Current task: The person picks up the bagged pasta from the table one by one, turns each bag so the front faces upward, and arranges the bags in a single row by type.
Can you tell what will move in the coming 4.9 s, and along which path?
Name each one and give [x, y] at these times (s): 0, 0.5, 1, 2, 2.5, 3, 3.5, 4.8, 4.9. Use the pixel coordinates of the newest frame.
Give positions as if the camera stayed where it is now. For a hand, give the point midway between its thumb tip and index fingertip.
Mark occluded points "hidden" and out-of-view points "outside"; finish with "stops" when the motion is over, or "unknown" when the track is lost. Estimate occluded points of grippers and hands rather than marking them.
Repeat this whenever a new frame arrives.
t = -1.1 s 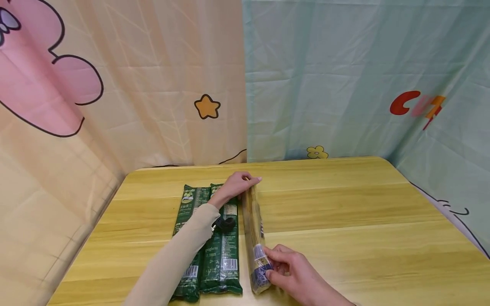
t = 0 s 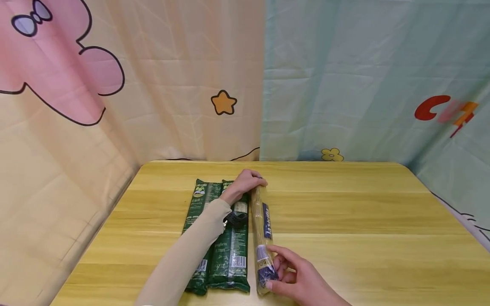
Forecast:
right hand: [264, 265] [264, 271] [263, 275] [257, 275] [260, 274] [263, 271] [264, 272] [271, 277] [273, 278]

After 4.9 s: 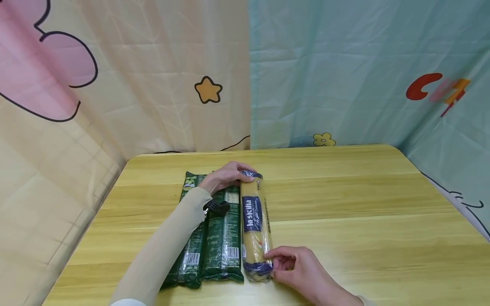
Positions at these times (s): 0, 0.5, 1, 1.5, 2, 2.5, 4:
clear spaghetti bag with blue label: [255, 222] [255, 223] [255, 222] [255, 222] [255, 221] [255, 219] [284, 194]
left hand: [254, 177] [254, 177] [253, 176] [253, 174] [252, 173] [243, 172] [265, 155]
right hand: [266, 270] [267, 267] [266, 262] [265, 263] [264, 265] [265, 262] [303, 224]

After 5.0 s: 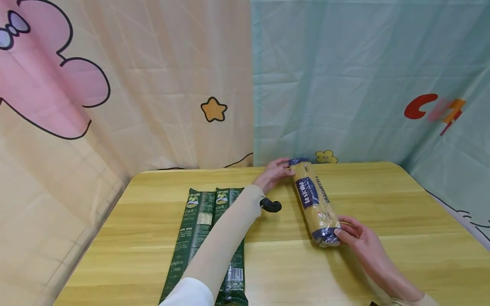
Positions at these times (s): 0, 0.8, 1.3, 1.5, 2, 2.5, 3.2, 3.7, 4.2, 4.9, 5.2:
left hand: [292, 168] [296, 171] [298, 172] [298, 171] [297, 172] [290, 171] [261, 183] [242, 185] [238, 190] stops
right hand: [335, 226] [337, 219] [338, 223] [338, 223] [340, 222] [342, 216] [282, 246] [247, 273] [240, 292] stops

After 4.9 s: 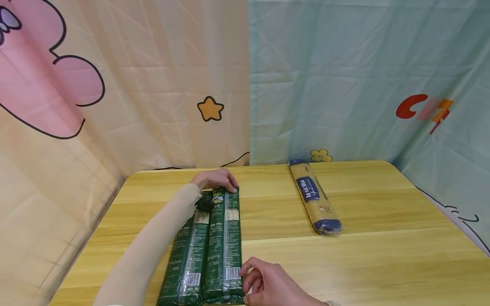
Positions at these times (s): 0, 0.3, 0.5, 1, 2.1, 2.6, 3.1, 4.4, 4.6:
right hand: [238, 291] [238, 291] [238, 289] [238, 288] [240, 279] [236, 277] [238, 276] stops

